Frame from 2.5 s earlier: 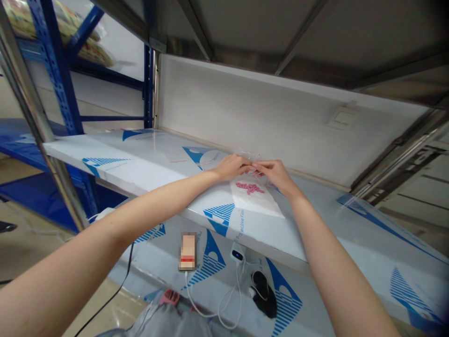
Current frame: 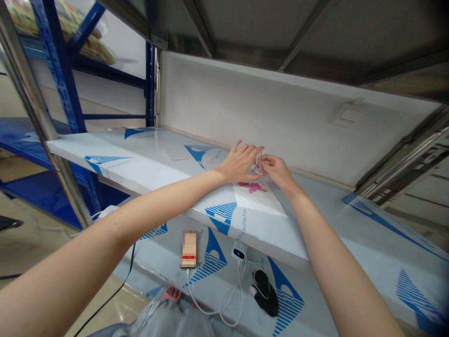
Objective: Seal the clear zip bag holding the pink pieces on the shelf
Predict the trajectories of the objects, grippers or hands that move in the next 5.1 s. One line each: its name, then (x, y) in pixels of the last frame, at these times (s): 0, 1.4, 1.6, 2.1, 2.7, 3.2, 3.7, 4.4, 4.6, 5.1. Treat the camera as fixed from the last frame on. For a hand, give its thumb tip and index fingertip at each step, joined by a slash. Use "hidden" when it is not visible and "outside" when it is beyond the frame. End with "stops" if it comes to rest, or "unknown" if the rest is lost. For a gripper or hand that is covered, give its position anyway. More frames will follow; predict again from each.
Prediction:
small clear zip bag: (254, 165) (244, 161) (245, 161) (249, 164) (246, 159) (245, 160) (248, 165) stops
left hand: (262, 175)/(263, 150) (247, 166)/(250, 152) (248, 167)/(251, 152) (257, 172)/(258, 155) (251, 165)/(252, 151) (250, 166)/(251, 153) (254, 172)/(257, 160) (252, 169)/(253, 158) stops
right hand: (256, 162)/(257, 165) (253, 185)/(252, 183) (251, 183)/(252, 183) (256, 161)/(256, 159) (255, 185)/(252, 185) (251, 184)/(251, 184) (254, 165)/(255, 164) (254, 182)/(252, 184) (253, 178)/(253, 178) (258, 161)/(257, 161)

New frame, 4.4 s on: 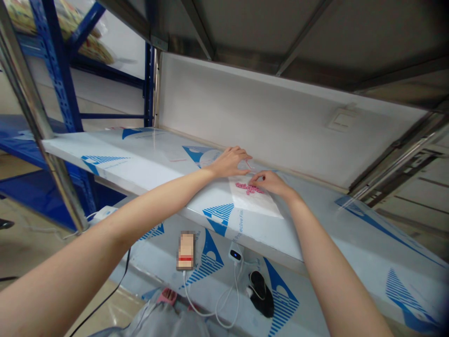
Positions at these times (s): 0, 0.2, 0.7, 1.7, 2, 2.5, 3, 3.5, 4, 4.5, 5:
small clear zip bag: (245, 166) (244, 166) (246, 166) (242, 164) (246, 168) (244, 163) (242, 162) (244, 166) (245, 164) (239, 157) (240, 159)
left hand: (249, 171)/(251, 160) (248, 171)/(250, 160) (250, 171)/(252, 160) (248, 167)/(248, 159) (249, 174)/(253, 163) (248, 167)/(250, 155) (247, 166)/(248, 156) (248, 170)/(250, 160) (249, 168)/(251, 158) (247, 157)/(247, 149) (248, 159)/(247, 151)
right hand: (252, 184)/(249, 186) (250, 180)/(250, 180) (255, 163)/(255, 163) (246, 179)/(245, 180) (255, 167)/(256, 166) (254, 168)/(255, 165) (243, 184)/(242, 184) (252, 166)/(252, 166) (256, 161)/(256, 162) (241, 182)/(241, 182) (239, 182)/(239, 181)

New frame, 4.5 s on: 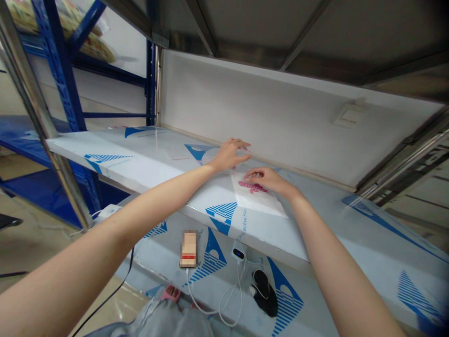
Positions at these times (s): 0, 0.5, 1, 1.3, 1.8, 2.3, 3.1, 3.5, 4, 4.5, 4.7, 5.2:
small clear zip bag: (242, 154) (243, 157) (243, 157) (243, 156) (249, 161) (248, 164) (248, 163) (249, 165) stops
left hand: (250, 155)/(250, 147) (251, 157)/(251, 149) (251, 159)/(252, 150) (251, 159)/(251, 149) (256, 164)/(256, 153) (257, 162)/(257, 149) (249, 145)/(249, 147) (256, 151)/(252, 154) (255, 150)/(255, 153) (255, 151)/(253, 153) (255, 152)/(252, 154) (253, 147)/(253, 154)
right hand: (245, 180)/(244, 180) (242, 180)/(242, 180) (242, 182)/(242, 183) (250, 167)/(250, 167) (257, 156)/(258, 165) (254, 157)/(258, 162) (257, 156)/(259, 158) (258, 155)/(260, 159) (256, 155)/(259, 158) (257, 155)/(259, 157) stops

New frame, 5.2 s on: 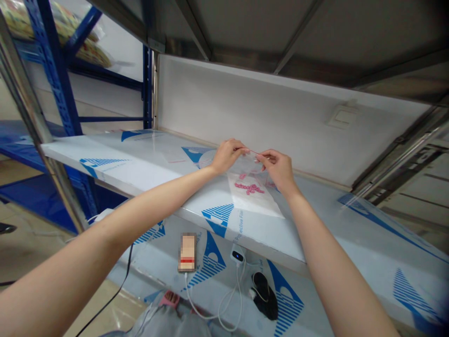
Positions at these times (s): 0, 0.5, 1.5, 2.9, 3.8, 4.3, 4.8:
small clear zip bag: (248, 166) (267, 176) (263, 178) hidden hidden hidden hidden
small clear zip bag: hidden hidden (202, 164) (243, 172) stops
left hand: (248, 149)/(248, 155) (230, 164)/(222, 159) (208, 161)/(205, 154) (248, 171)/(244, 170) (246, 169)/(244, 170) (248, 171)/(245, 171) (247, 167)/(246, 169)
right hand: (255, 155)/(256, 158) (282, 166)/(283, 167) (268, 166)/(265, 164) (242, 166)/(242, 172) (243, 165)/(240, 169) (245, 167)/(243, 173) (244, 165)/(241, 169)

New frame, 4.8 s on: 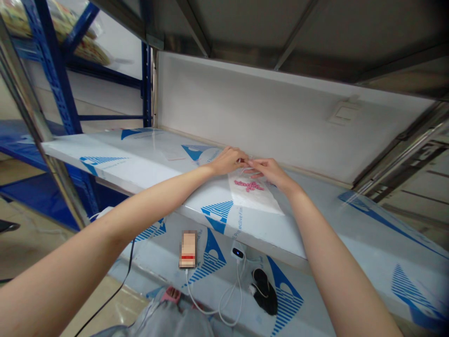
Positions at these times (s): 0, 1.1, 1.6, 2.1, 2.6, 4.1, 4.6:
small clear zip bag: (244, 170) (246, 168) (246, 168) (247, 168) (246, 161) (249, 163) (243, 158)
left hand: (247, 164)/(246, 166) (245, 165)/(243, 167) (247, 168)/(242, 169) (248, 162)/(242, 167) (243, 154)/(239, 158) (252, 172)/(257, 152) (248, 164)/(249, 148)
right hand: (244, 162)/(241, 166) (249, 161)/(246, 165) (244, 165)/(243, 169) (249, 164)/(245, 167) (253, 161)/(249, 165) (252, 164)/(252, 165) (247, 173)/(248, 173)

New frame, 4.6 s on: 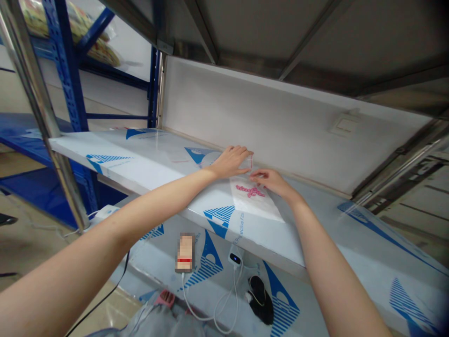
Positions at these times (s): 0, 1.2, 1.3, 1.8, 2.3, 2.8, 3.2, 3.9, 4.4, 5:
left hand: (251, 170)/(252, 154) (248, 171)/(250, 158) (248, 170)/(250, 158) (255, 178)/(257, 164) (251, 173)/(252, 160) (251, 173)/(251, 161) (253, 176)/(256, 165) (250, 172)/(251, 164) (253, 176)/(255, 168) (247, 171)/(247, 163)
right hand: (249, 179)/(250, 178) (244, 189)/(246, 191) (243, 188)/(246, 189) (254, 168)/(255, 167) (248, 188)/(248, 188) (248, 181)/(249, 182) (253, 168)/(254, 170) (246, 190)/(246, 190) (253, 171)/(254, 171) (244, 187)/(242, 187)

